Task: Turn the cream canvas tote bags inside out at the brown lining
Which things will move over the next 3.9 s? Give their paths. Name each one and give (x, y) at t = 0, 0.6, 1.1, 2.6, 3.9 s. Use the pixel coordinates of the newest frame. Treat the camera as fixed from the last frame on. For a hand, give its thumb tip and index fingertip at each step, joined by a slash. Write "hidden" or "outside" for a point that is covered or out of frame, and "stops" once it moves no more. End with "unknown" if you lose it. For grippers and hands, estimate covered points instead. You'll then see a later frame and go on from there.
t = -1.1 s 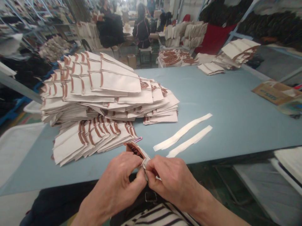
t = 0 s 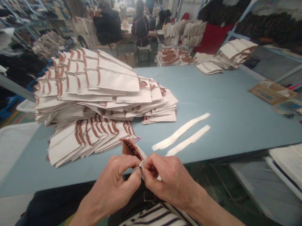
cream canvas tote bag with brown lining: (137, 156) (137, 156) (147, 180) (137, 163) (135, 151)
left hand: (137, 170)/(142, 178) (141, 164)/(143, 179) (141, 156)/(147, 183) (136, 149)/(137, 157) (139, 137)/(145, 146)
right hand: (148, 166)/(147, 175) (146, 162)/(151, 168) (148, 166)/(154, 172) (148, 167)/(141, 162) (122, 160)/(124, 129)

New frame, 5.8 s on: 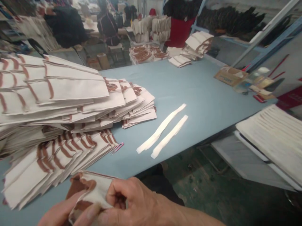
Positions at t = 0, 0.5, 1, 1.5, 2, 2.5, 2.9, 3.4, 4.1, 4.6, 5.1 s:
cream canvas tote bag with brown lining: (92, 195) (116, 187) (119, 175) (122, 166) (128, 166) (133, 161) (133, 161) (134, 163) (135, 166) (135, 164) (136, 163)
white fabric strip: (162, 127) (162, 127) (162, 127) (162, 127) (163, 121) (163, 119) (163, 119) (161, 123) (166, 124) (178, 108) (180, 97)
right hand: outside/(117, 207) (123, 175)/(128, 177) (139, 154)/(142, 151) (143, 150)/(144, 149) (146, 145)/(146, 145) (146, 142)/(146, 144) (146, 142)/(147, 145) (154, 138)/(155, 139) (172, 118)/(171, 120) (181, 102)/(179, 104) (181, 90)/(182, 96)

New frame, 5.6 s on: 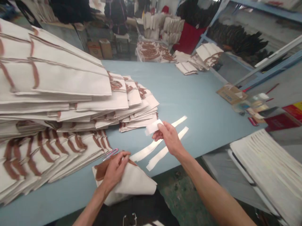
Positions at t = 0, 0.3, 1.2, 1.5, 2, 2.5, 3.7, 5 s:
cream canvas tote bag with brown lining: (127, 181) (123, 191) outside outside outside outside outside (100, 215)
white fabric strip: (154, 127) (131, 138) (126, 193) outside outside (124, 188) outside (118, 202)
left hand: (130, 156)/(132, 155) (143, 166)/(143, 174) (122, 203)/(128, 195) outside outside outside outside (93, 198)/(112, 197)
right hand: (156, 122)/(156, 129) (133, 134)/(135, 139) (153, 192)/(151, 196) outside outside (127, 187)/(129, 192) outside (111, 193)/(118, 208)

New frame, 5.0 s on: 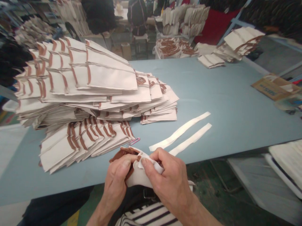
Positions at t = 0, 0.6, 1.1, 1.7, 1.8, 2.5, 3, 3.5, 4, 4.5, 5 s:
cream canvas tote bag with brown lining: (138, 171) (135, 162) (138, 163) (141, 166) (142, 167) (141, 168) (141, 171) (140, 172) (140, 172) (138, 173) (135, 172)
white fabric strip: (151, 164) (150, 158) (150, 158) (153, 157) (153, 157) (152, 159) (151, 161) (150, 163) (148, 162) (149, 166) (142, 167)
left hand: (132, 159)/(144, 163) (141, 160)/(144, 161) (141, 157)/(141, 164) (142, 149)/(140, 164) (142, 149)/(141, 163) (140, 151)/(140, 165) (140, 153)/(139, 167) (138, 155)/(136, 170) (142, 161)/(142, 168) (137, 166)/(136, 175) (135, 163)/(134, 172)
right hand: (146, 157)/(151, 169) (144, 152)/(148, 163) (143, 154)/(148, 162) (145, 153)/(149, 160) (145, 153)/(149, 160) (145, 154)/(150, 165) (145, 156)/(149, 166) (144, 158)/(146, 165) (142, 158)/(145, 164) (140, 162)/(145, 169) (139, 162)/(142, 167)

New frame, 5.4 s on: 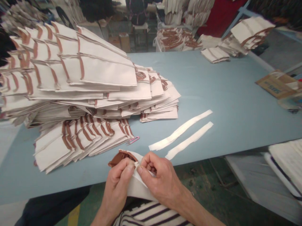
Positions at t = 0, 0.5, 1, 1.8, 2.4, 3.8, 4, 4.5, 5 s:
cream canvas tote bag with brown lining: (135, 178) (135, 178) (138, 183) (138, 178) (135, 183) (145, 216) (145, 213) (146, 215) outside
white fabric strip: (141, 177) (141, 177) (154, 190) (153, 190) (146, 221) outside outside outside outside
left hand: (133, 164)/(132, 179) (133, 165)/(132, 180) (133, 165)/(132, 181) (143, 158)/(138, 170) (135, 171)/(132, 185) (128, 202)/(148, 210) (129, 208)/(148, 223) (129, 207)/(141, 223) outside
right hand: (139, 167)/(143, 173) (139, 167)/(144, 173) (135, 169)/(146, 174) (144, 137)/(151, 149) (126, 197)/(152, 174) (156, 208)/(163, 218) (162, 206)/(157, 223) outside/(161, 217) (162, 222)/outside

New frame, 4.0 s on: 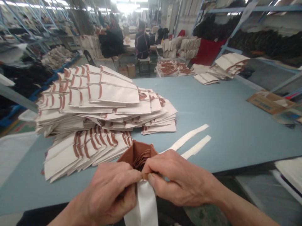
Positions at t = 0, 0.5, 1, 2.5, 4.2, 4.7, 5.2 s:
cream canvas tote bag with brown lining: (140, 181) (141, 180) (134, 190) (134, 199) (130, 194) (142, 186) (124, 185)
white fabric strip: (147, 204) (144, 205) (145, 213) outside hidden hidden (74, 198)
left hand: (130, 178)/(142, 184) (130, 178)/(138, 186) (133, 183)/(122, 196) (135, 194)/(120, 202) unknown
right hand: (152, 177)/(148, 189) (135, 190)/(151, 185) (152, 190)/(154, 197) (143, 194)/(147, 204) (147, 183)/(148, 173) (159, 161)/(141, 153) (146, 180)/(150, 175)

